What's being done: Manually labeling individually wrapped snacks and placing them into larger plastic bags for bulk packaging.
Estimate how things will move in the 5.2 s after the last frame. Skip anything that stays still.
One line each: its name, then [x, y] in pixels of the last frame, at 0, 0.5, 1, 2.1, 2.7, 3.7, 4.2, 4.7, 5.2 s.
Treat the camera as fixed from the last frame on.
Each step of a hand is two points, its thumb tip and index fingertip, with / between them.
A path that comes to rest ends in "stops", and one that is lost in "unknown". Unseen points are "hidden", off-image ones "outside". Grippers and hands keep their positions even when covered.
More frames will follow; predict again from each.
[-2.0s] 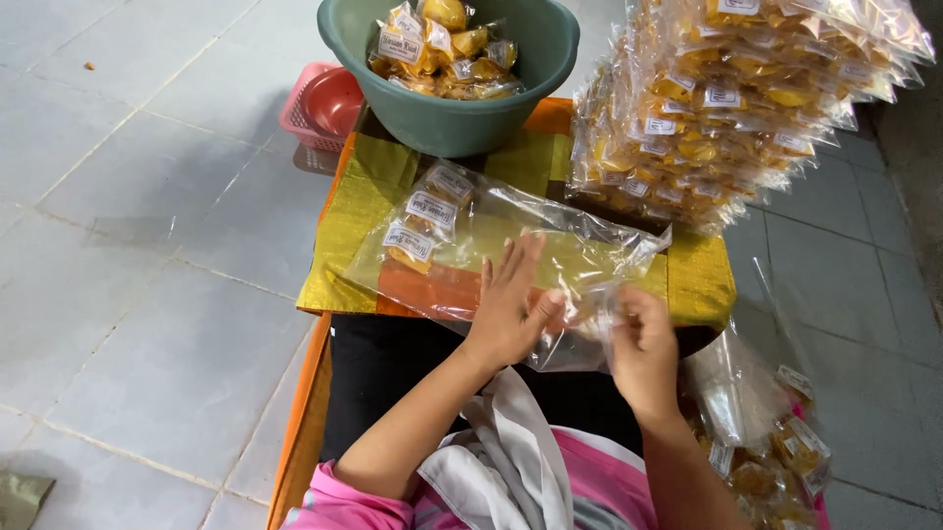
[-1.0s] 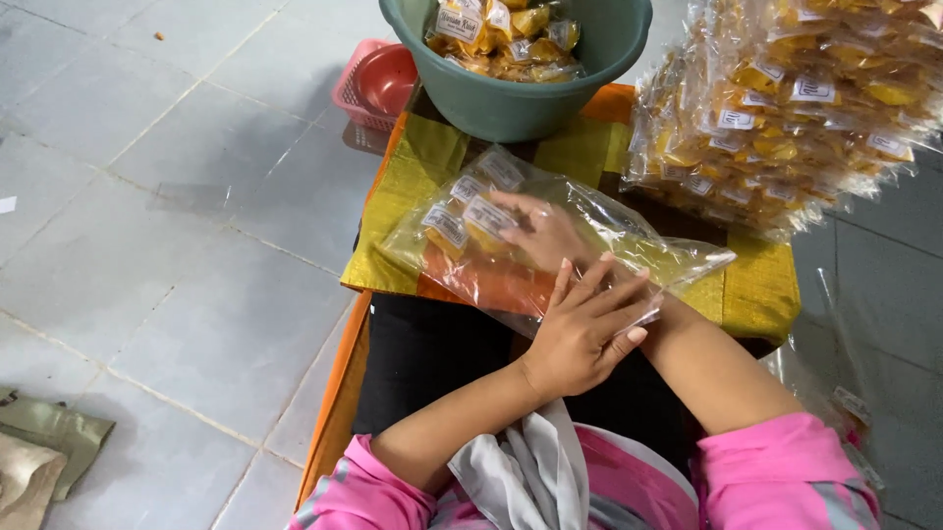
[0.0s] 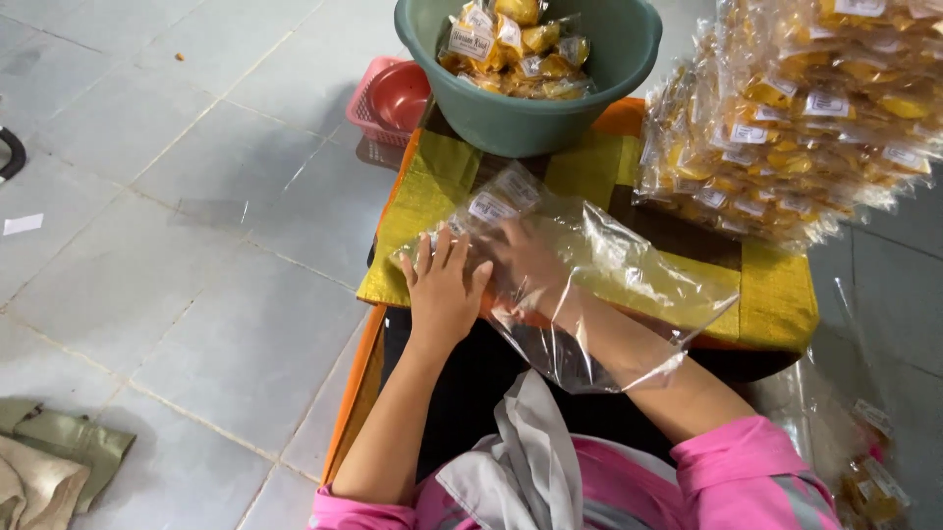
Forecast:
large clear plastic bag: [567, 280] [579, 289] [596, 282] [574, 242] [567, 243] [575, 243] [576, 244] [584, 240] [548, 238]
labeled yellow snack packet: [474, 243] [479, 229] hidden hidden hidden [491, 187] stops
left hand: [491, 266]/[466, 236] [507, 279]/[480, 233] [534, 256]/[508, 216] [558, 213]/[532, 174] [560, 224]/[532, 179] [556, 237]/[535, 184] [558, 236]/[538, 184] [556, 237]/[539, 180] [542, 247]/[532, 190]
right hand: [500, 261]/[483, 246] [511, 269]/[481, 219] [523, 251]/[521, 207] [546, 256]/[542, 211] [526, 249]/[527, 207] [565, 277]/[578, 226] [572, 291]/[580, 255] unknown

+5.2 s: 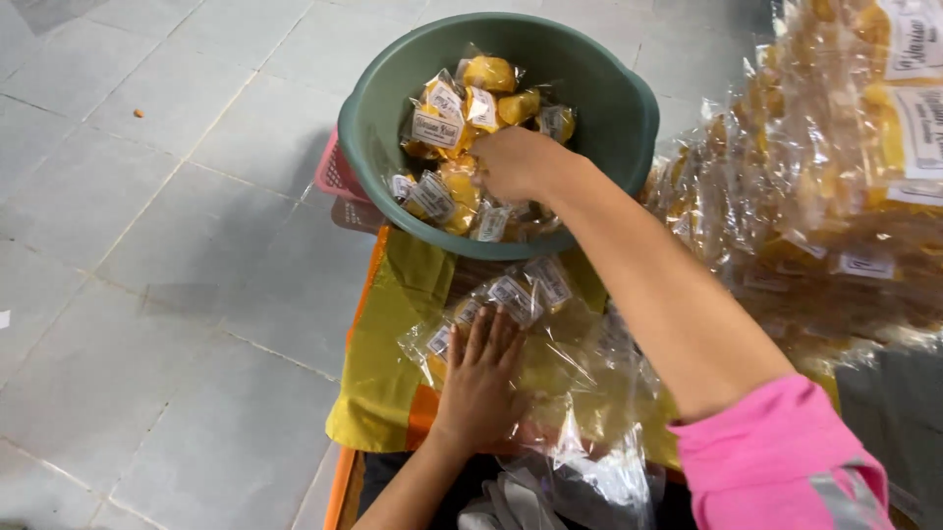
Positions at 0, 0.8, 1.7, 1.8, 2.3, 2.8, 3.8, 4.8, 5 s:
large clear plastic bag: [538, 383] [533, 384] [580, 411] stops
labeled yellow snack packet: hidden [477, 155] [605, 345] [612, 343] [614, 369] [616, 387] [600, 371] [610, 367] [639, 335]
left hand: [532, 391]/[519, 325] [535, 390]/[515, 326] [606, 365]/[599, 351] [613, 366]/[604, 350] [585, 359]/[580, 346] [589, 370]/[580, 361] [605, 387]/[599, 358] [606, 393]/[593, 356] [609, 381]/[568, 331]
right hand: [484, 176]/[483, 157] [484, 173]/[466, 159] [643, 399]/[633, 352] [641, 377]/[652, 368] [639, 376]/[652, 372] [643, 374]/[647, 369] [685, 329]/[698, 270] [652, 363]/[657, 363] [662, 345]/[666, 340]

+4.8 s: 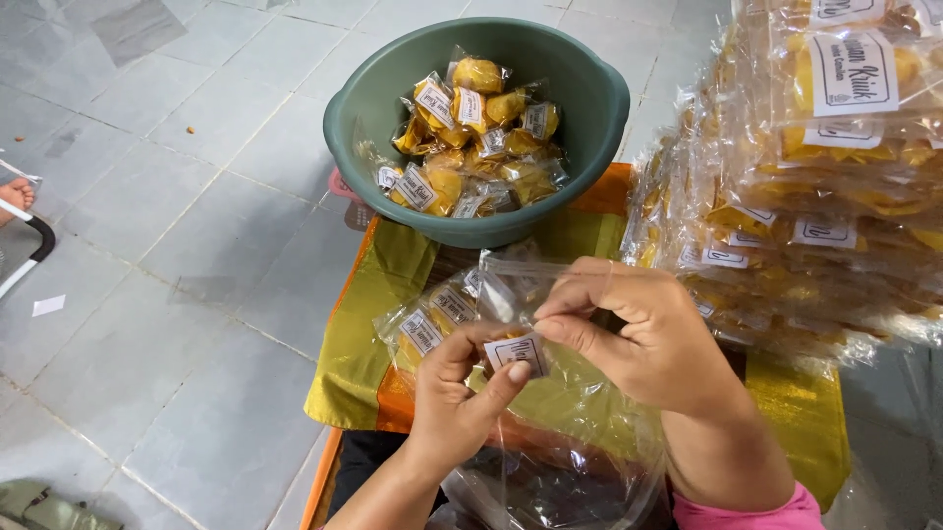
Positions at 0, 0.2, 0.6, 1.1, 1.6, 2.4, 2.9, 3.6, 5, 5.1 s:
labeled yellow snack packet: [516, 339] [528, 301] [501, 318] [516, 350] [513, 354] [513, 338] [513, 394] [753, 465] outside outside
left hand: [523, 369]/[514, 334] [520, 355]/[478, 304] [529, 358]/[515, 298] [507, 355]/[510, 319] [494, 342]/[493, 318] [504, 349]/[484, 276] [483, 379]/[490, 303] [572, 504]/[563, 416] outside/[574, 440] outside/[581, 452]
right hand: [542, 329]/[542, 327] [551, 312]/[551, 305] [528, 346]/[514, 314] [530, 322]/[535, 322] [531, 337]/[508, 319] [561, 319]/[519, 323] [541, 426]/[512, 397] [797, 498]/[841, 440] outside/[640, 474] outside/[642, 474]

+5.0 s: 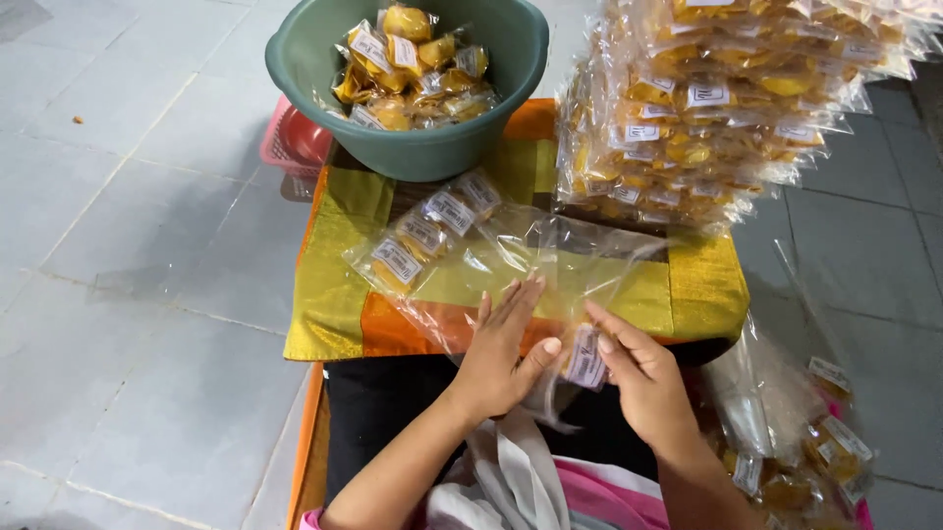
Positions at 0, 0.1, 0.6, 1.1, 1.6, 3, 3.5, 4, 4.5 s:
large clear plastic bag: [508, 280] [512, 278] [508, 282] [506, 285] [505, 287] [519, 301] [519, 274] [506, 269] [496, 261]
labeled yellow snack packet: [585, 355] [584, 349] [572, 329] [516, 278] [486, 269] [506, 217] [505, 208] stops
left hand: [561, 346]/[542, 282] [569, 361]/[549, 287] [579, 387]/[588, 336] [585, 399]/[592, 345] [578, 402]/[589, 349] [564, 239]/[559, 203] [556, 300]/[548, 238] [559, 302]/[547, 242] [543, 287]/[550, 250]
right hand: [603, 346]/[592, 309] [597, 352]/[593, 306] [563, 348]/[575, 303] [527, 285]/[531, 261] [523, 300]/[514, 276] [515, 293]/[512, 263] [649, 377]/[633, 366] [415, 74]/[404, 59] [365, 94]/[350, 81]

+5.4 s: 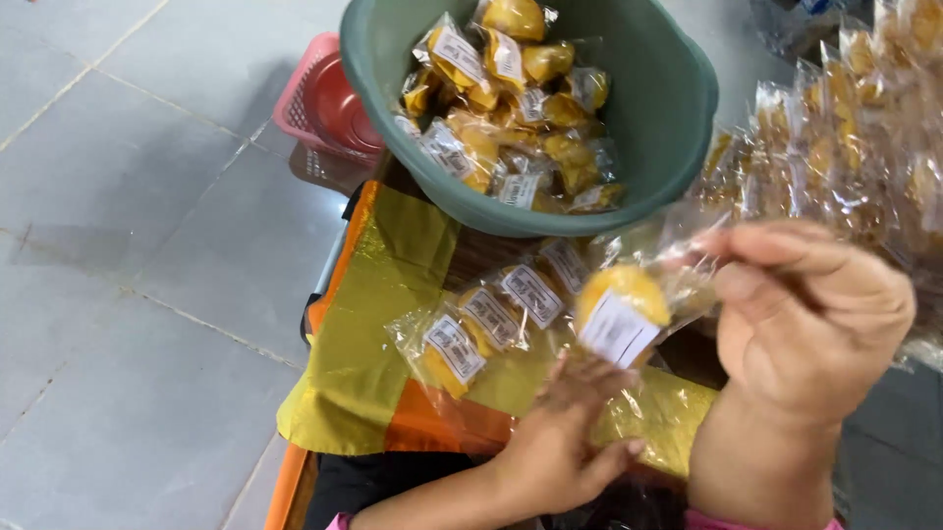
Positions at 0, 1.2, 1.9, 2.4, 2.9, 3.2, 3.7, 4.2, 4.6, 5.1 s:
large clear plastic bag: [567, 383] [584, 372] stops
labeled yellow snack packet: [623, 312] [558, 362] [511, 384] [582, 363] [560, 368] [549, 364] [548, 365] [562, 360] [565, 373] [555, 369]
left hand: [631, 445]/[624, 375] [522, 351]/[512, 339] [519, 321]/[542, 347] [524, 348]/[600, 334] [542, 352]/[563, 350] [537, 350]/[543, 342] [528, 341]/[541, 335] [554, 362]/[560, 337] [551, 353]/[558, 360] [546, 353]/[544, 338]
right hand: [736, 285]/[752, 239] [585, 361]/[590, 258] [613, 361]/[659, 212] [624, 331]/[639, 246] [607, 334]/[654, 216] [591, 379]/[622, 226] [588, 340]/[587, 322] [586, 335]/[586, 325] [588, 331]/[603, 343] [600, 334]/[593, 309]

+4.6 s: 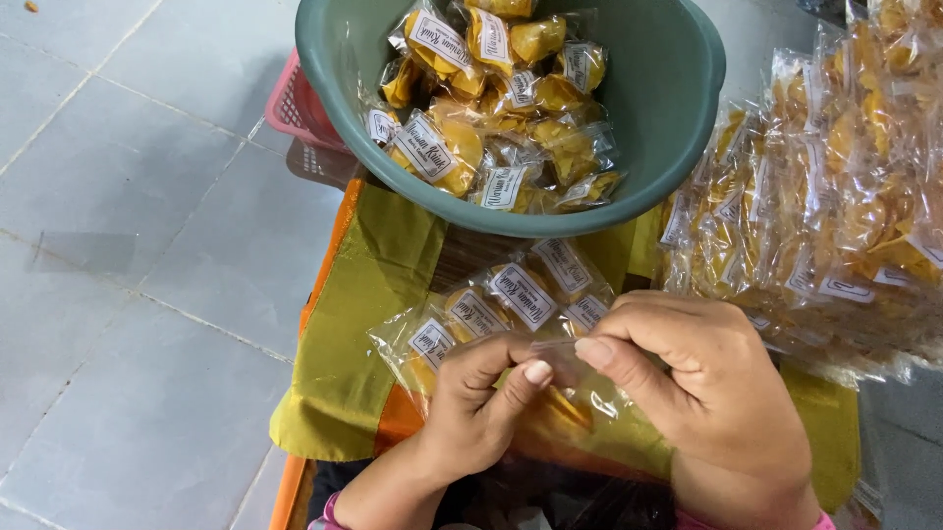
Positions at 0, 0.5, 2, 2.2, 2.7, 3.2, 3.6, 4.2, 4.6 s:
labeled yellow snack packet: [560, 395] [549, 390] [598, 363] [624, 348] [648, 355] [636, 337] [708, 311] [552, 390] [542, 441]
left hand: [545, 369]/[554, 375] [540, 369]/[539, 351] [559, 380]/[554, 342] [550, 374]/[547, 358] [544, 370]/[539, 380] [586, 402]/[589, 405] [554, 390]/[551, 391] [530, 359]/[546, 351] [541, 386]/[591, 384]
right hand: [583, 351]/[600, 364] [597, 353]/[590, 326] [629, 336]/[633, 322] [691, 316]/[707, 298] [742, 289]/[758, 286] [748, 269]/[770, 277] [846, 270]/[858, 266] [795, 313]/[778, 277] [585, 396]/[572, 278]

